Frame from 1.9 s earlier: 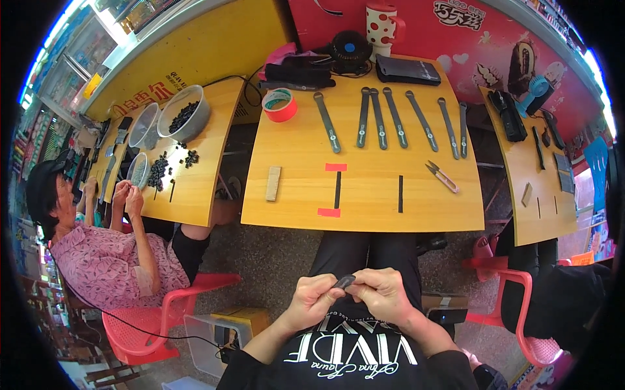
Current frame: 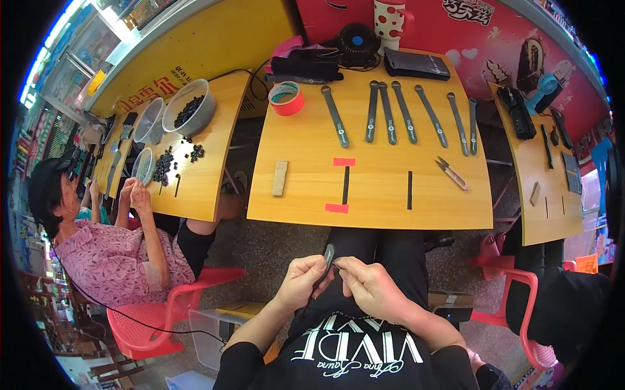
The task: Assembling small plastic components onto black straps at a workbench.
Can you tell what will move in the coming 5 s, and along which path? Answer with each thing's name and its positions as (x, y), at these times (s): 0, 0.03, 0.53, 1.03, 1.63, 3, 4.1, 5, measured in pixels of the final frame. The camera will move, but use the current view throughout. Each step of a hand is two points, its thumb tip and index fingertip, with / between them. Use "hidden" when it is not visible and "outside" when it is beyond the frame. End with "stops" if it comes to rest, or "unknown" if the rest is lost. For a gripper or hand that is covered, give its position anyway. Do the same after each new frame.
dark grey strap stack with logo: (327, 259) (327, 259) (326, 260) (328, 258) (334, 262) (316, 309) (328, 266) (340, 277)
left hand: (323, 260)/(331, 277) (323, 260)/(331, 278) (322, 260)/(331, 276) (325, 261)/(330, 277) (332, 271)/(330, 279) (315, 310)/(303, 311) (324, 265)/(334, 281) (337, 283)/(329, 288)
right hand: (345, 274)/(335, 266) (345, 274)/(335, 266) (343, 274)/(333, 265) (345, 274)/(335, 264) (347, 275)/(343, 278) (424, 270)/(420, 283) (345, 274)/(343, 278) (342, 281)/(353, 281)

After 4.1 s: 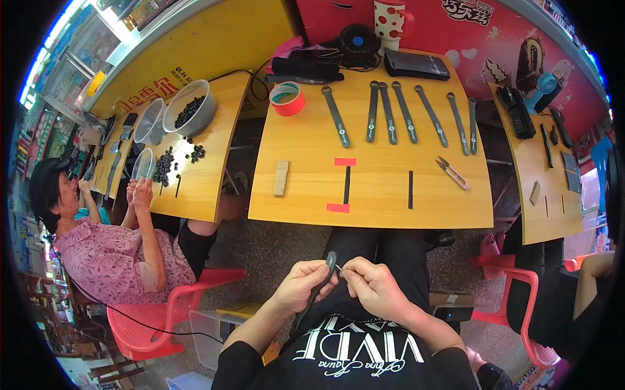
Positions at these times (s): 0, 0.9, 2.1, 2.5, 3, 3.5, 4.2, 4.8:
dark grey strap stack with logo: (329, 265) (341, 277) (340, 268) (337, 273) (339, 271) (340, 271) (343, 277) (344, 288)
left hand: (326, 265)/(335, 281) (339, 283)/(330, 288) (337, 275)/(341, 279) (337, 276)/(336, 282) (339, 277)/(346, 279) (339, 275)/(347, 278) (340, 282)/(339, 281) (342, 293)/(348, 284)
right hand: (347, 273)/(345, 278) (343, 281)/(355, 280) (355, 271)/(358, 272) (353, 277)/(357, 278) (357, 275)/(362, 276) (355, 275)/(357, 280) (344, 283)/(362, 281) (349, 296)/(366, 291)

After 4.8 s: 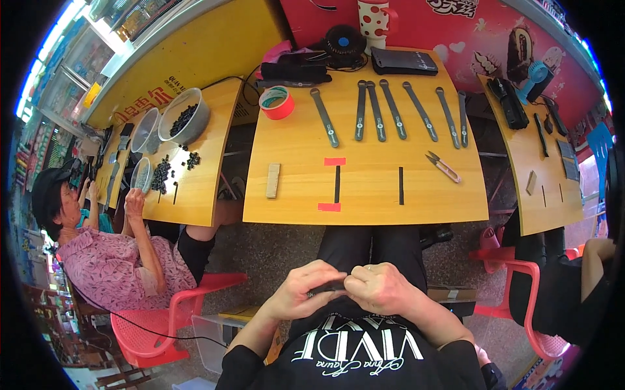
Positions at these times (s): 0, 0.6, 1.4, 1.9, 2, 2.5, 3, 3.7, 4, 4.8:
dark grey strap stack with logo: (337, 286) (342, 294) (341, 294) (335, 283) (334, 281) (334, 280) (336, 274) (345, 263) (352, 266) (357, 269)
left hand: (335, 291)/(340, 281) (334, 292)/(338, 291) (336, 289)/(338, 285) (336, 271)/(341, 269) (334, 268)/(339, 266) (333, 268)/(339, 266) (337, 273)/(338, 271) (343, 265)/(346, 265) (348, 269)/(349, 272) (355, 273)/(358, 273)
right hand: (342, 293)/(359, 288) (348, 298)/(364, 289) (349, 294)/(360, 288) (362, 279)/(358, 273) (360, 281)/(356, 273) (360, 282)/(352, 269) (365, 284)/(361, 278) (359, 276)/(356, 268) (360, 271)/(356, 265) (356, 274)/(361, 264)

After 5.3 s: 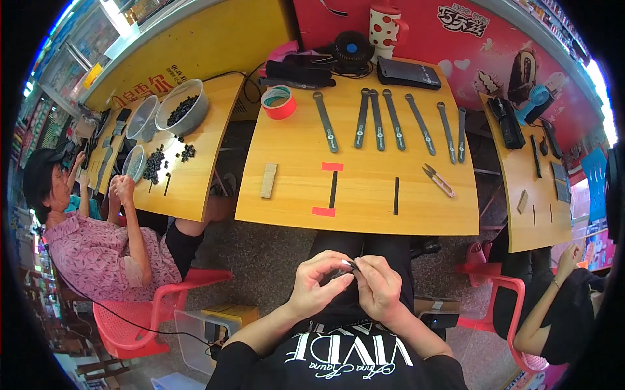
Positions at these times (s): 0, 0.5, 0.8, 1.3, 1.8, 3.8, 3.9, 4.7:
dark grey strap stack with logo: (352, 266) (351, 270) (352, 273) (348, 276) (344, 281) (459, 275) (458, 274) (431, 272)
dark grey strap with logo: hidden hidden hidden hidden hidden (177, 160) (178, 150) (276, 130)
left hand: (347, 272)/(348, 271) (346, 274)/(351, 272) (347, 279)/(350, 278) (343, 279)/(347, 279) (338, 283)/(341, 283) (154, 171)/(168, 164) (157, 163)/(170, 156) (321, 141)/(308, 144)
right hand: (358, 272)/(358, 260) (357, 274)/(355, 263) (357, 277)/(352, 270) (354, 283)/(351, 271) (402, 266)/(392, 255) (499, 272)/(494, 277) (497, 272)/(493, 277) (480, 260)/(476, 266)

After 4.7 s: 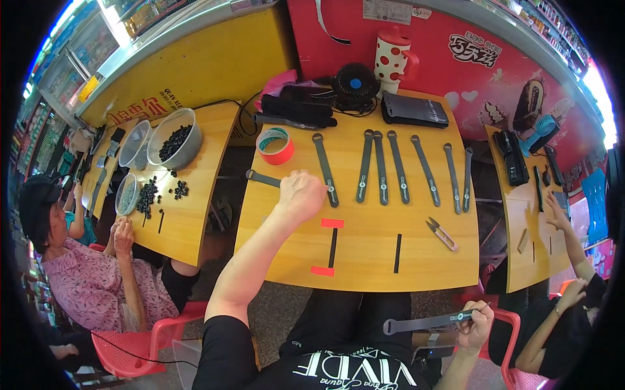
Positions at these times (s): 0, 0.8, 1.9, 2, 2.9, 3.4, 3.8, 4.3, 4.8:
dark grey strap stack with logo: (428, 323) (352, 326) (347, 337) (347, 337) (352, 325) (362, 329) (368, 338) stops
left hand: (321, 190)/(308, 192) (357, 309)/(366, 312) (353, 314)/(358, 321) (353, 314)/(358, 321) (355, 327)/(355, 329) (360, 329)/(358, 334) (362, 341)/(359, 345) (364, 338)/(368, 334) (364, 338)/(372, 340)
right hand: (476, 312)/(472, 317) (390, 322)/(389, 311) (377, 339)/(375, 325) (377, 339)/(375, 325) (374, 342)/(376, 328) (368, 333)/(373, 324) (382, 338)/(383, 326) (376, 340)/(383, 328) (379, 336)/(390, 317)

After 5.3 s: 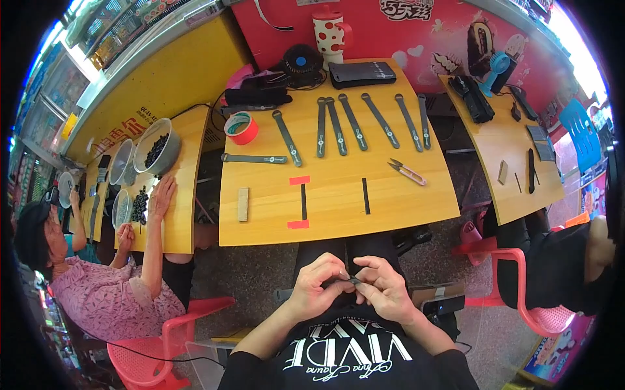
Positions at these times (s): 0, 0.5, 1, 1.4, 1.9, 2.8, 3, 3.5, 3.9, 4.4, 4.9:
dark grey strap stack with logo: (353, 281) (383, 241) (349, 286) (349, 306) (353, 294) (375, 287) (439, 247) (433, 246) (447, 240) (433, 237) (414, 269)
dark grey strap with logo: hidden hidden hidden hidden hidden (277, 341) (179, 335) (191, 187) (236, 170) (240, 172) (243, 165)
left hand: (348, 283)/(347, 277) (361, 319)/(357, 319) (348, 295)/(346, 293) (347, 309)/(348, 306) (354, 302)/(356, 287) (235, 333)/(239, 333) (130, 317)/(133, 315) (195, 182)/(198, 182) (272, 177)/(273, 173) (278, 173)/(272, 170) (340, 237)/(344, 213)
right hand: (362, 284)/(359, 258) (385, 248)/(389, 238) (355, 293)/(354, 293) (353, 299)/(353, 304) (360, 289)/(356, 293) (415, 267)/(415, 276) (485, 250)/(483, 260) (471, 250)/(470, 260) (472, 242)/(472, 251) (459, 234)/(459, 243) (436, 268)/(439, 270)

